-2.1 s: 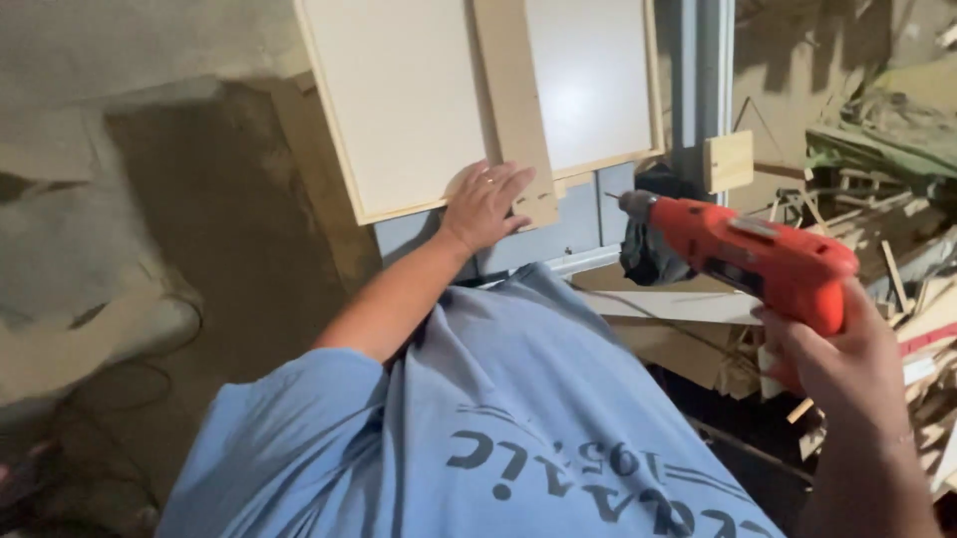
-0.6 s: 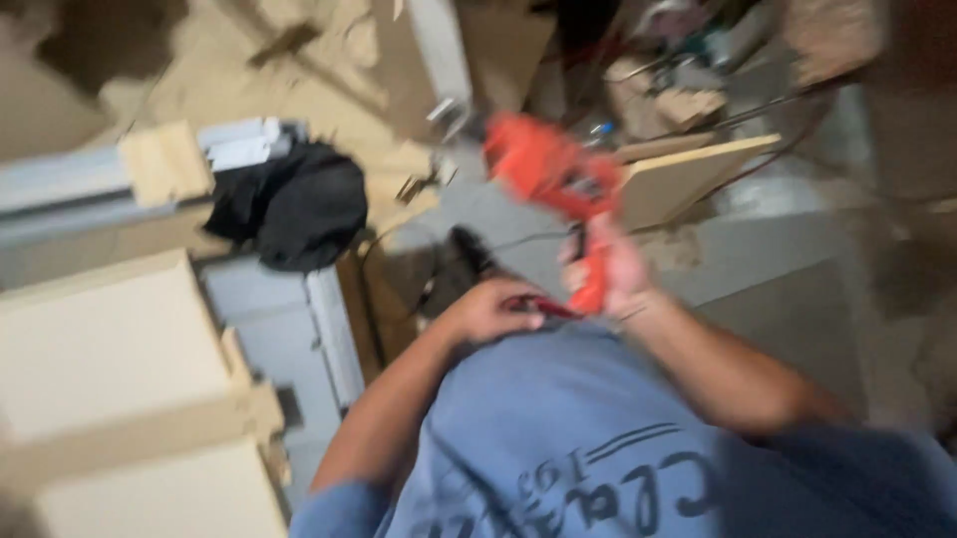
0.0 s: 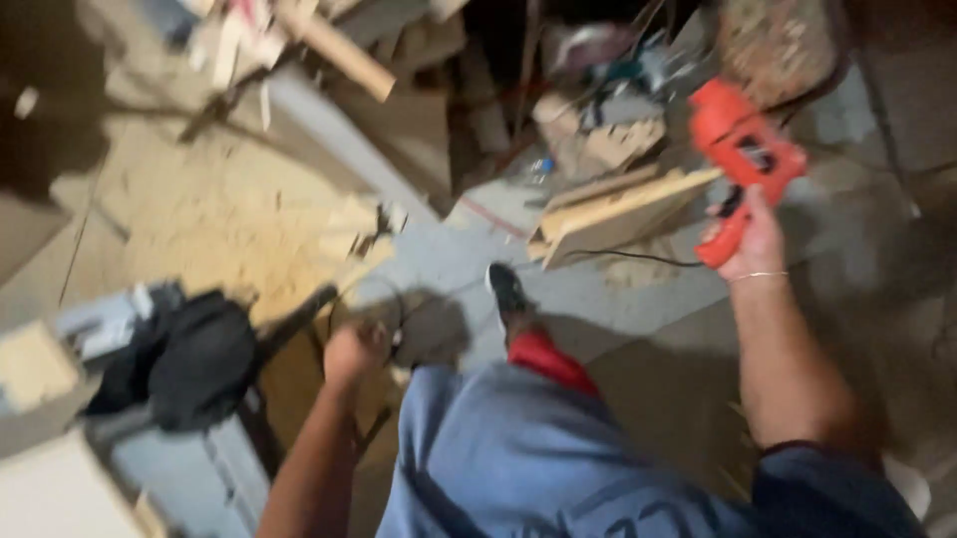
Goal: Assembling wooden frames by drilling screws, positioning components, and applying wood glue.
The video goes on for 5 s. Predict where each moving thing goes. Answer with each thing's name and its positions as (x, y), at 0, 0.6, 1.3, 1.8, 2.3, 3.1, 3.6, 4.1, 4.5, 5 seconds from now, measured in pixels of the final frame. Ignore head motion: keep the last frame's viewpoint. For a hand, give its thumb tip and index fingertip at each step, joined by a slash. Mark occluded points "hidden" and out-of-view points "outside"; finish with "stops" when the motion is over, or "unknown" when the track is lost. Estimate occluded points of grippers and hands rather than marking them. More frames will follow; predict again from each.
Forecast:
orange corded drill: (745, 149) (613, 102) (648, 81) (644, 83) (633, 86) stops
wooden frame with white panel and cross brace: (45, 501) (45, 501) (45, 501) (45, 501) (45, 501) (45, 501) (45, 501) (45, 501) outside outside
long thin wooden strip: (158, 524) (158, 524) (158, 524) (158, 524) (158, 524) (158, 524) (162, 532) (214, 523) (210, 501) (253, 446)
left hand: (382, 329)/(372, 339) (602, 226)/(574, 177) (451, 193)/(442, 197) (490, 253)/(482, 262) (418, 399)/(408, 400) outside outside outside outside outside
right hand: (754, 186)/(731, 194) (636, 125)/(623, 145) (668, 85)/(664, 107) (668, 86)/(682, 93) (603, 120)/(618, 96) (257, 494)/(254, 476) (186, 507)/(144, 518) (199, 497)/(174, 502) (197, 463)/(189, 457) (268, 403)/(268, 398)

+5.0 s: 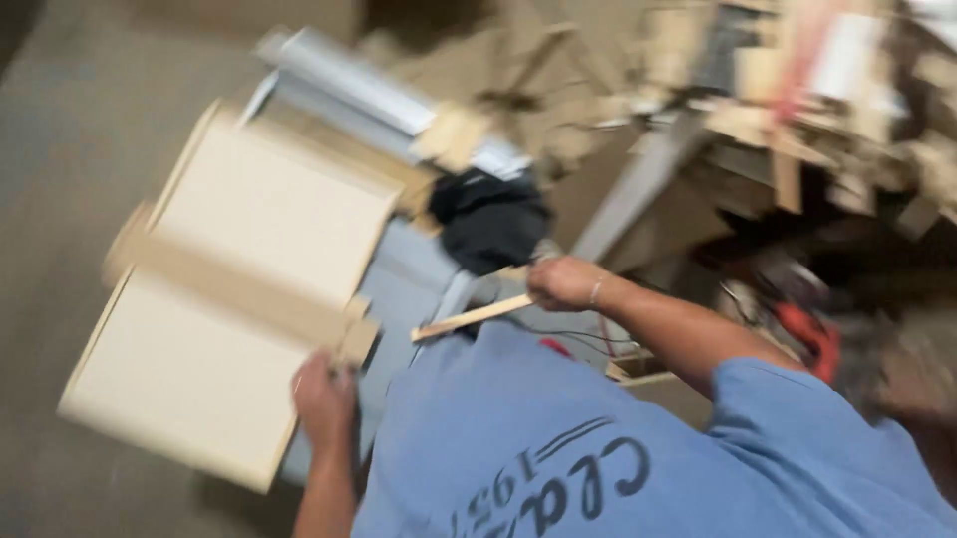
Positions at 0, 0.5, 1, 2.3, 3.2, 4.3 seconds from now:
wooden frame with white panel and cross brace: (236, 296) (233, 283) (250, 284) (256, 269) (295, 299) (302, 319)
long thin wooden strip: (481, 314) (817, 155) (607, 120) (424, 245) (395, 204) (227, 165)
left hand: (343, 366)/(326, 353) (338, 364)/(317, 348) (351, 379)/(334, 357) (210, 440)/(223, 444) (251, 461)/(262, 462) (263, 485)/(279, 496)
right hand: (537, 299)/(539, 297) (785, 213)/(789, 215) (635, 196)/(635, 194) (453, 297)/(462, 291) (443, 255)/(450, 248) (259, 115)/(268, 111)

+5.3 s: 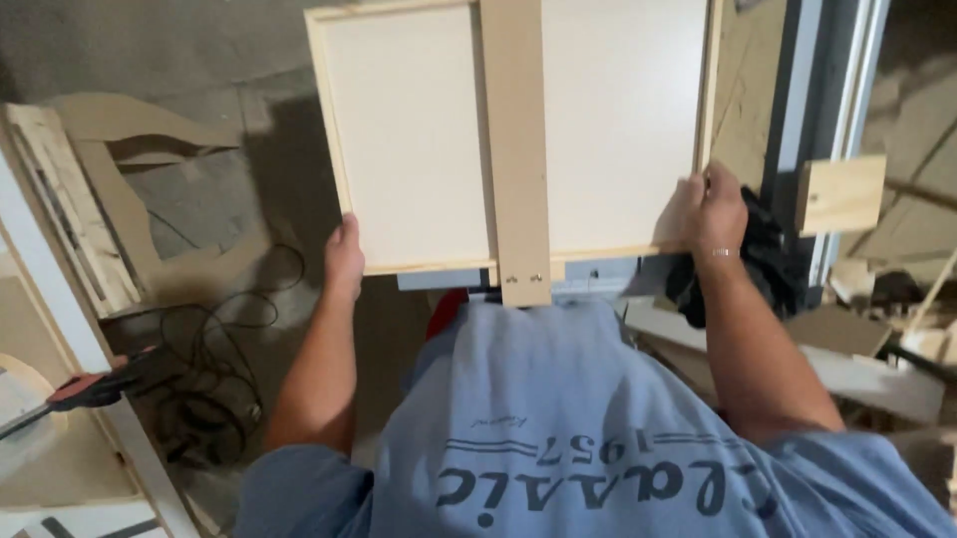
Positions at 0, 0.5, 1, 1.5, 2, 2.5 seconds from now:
left hand: (347, 214)/(356, 220) (394, 237)/(374, 225) (490, 279)/(491, 261) (491, 281)/(491, 269) (492, 290)/(491, 275) (411, 311)/(410, 313)
right hand: (696, 177)/(705, 187) (663, 206)/(684, 183) (559, 283)/(568, 260) (567, 274)/(567, 260) (539, 201)/(549, 190) (525, 231)/(539, 219)

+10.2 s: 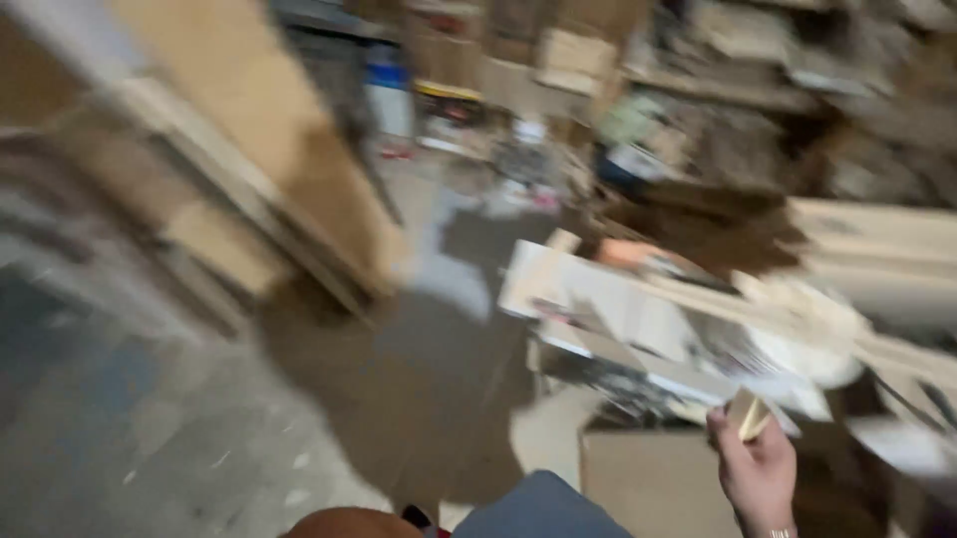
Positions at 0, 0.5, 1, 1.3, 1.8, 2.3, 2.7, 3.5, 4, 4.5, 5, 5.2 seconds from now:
small wooden wedge: (740, 412) (347, 325) outside outside outside outside outside outside outside outside outside outside
small wooden wedge: (757, 420) (350, 318) outside outside outside outside outside outside outside outside outside outside
right hand: (718, 412)/(723, 419) (336, 359)/(349, 357) outside outside outside outside outside outside outside outside outside outside

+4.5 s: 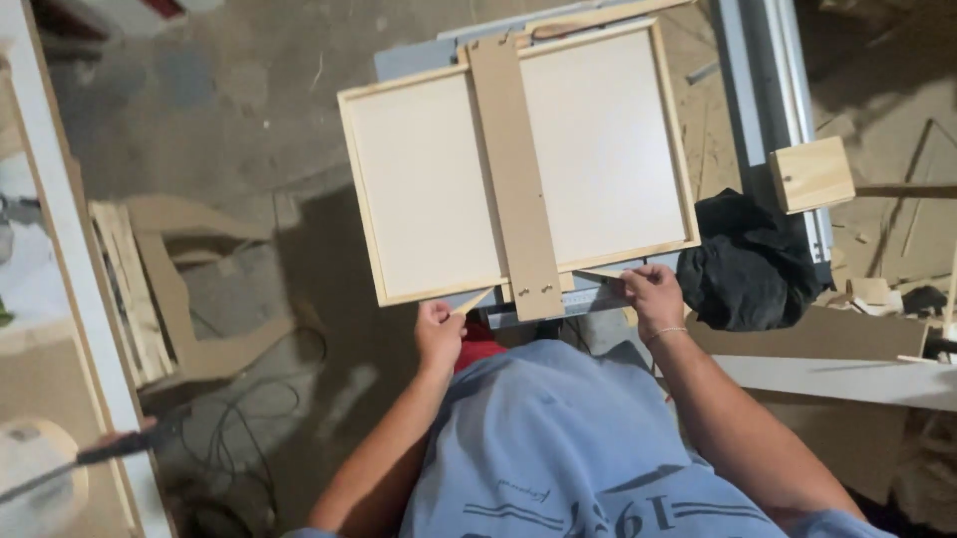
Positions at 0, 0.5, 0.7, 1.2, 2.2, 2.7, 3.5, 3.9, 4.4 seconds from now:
left hand: (460, 323)/(448, 313) (458, 298)/(448, 306) (456, 301)/(445, 307) (469, 301)/(456, 304) (477, 307)/(463, 306) (480, 304)/(467, 307) stops
right hand: (623, 277)/(639, 275) (611, 271)/(624, 272) (618, 271)/(628, 273) (618, 270)/(624, 270) (615, 279)/(619, 279) (613, 281)/(619, 282) (612, 281)/(617, 280) (610, 282)/(615, 280) (608, 284)/(609, 277)

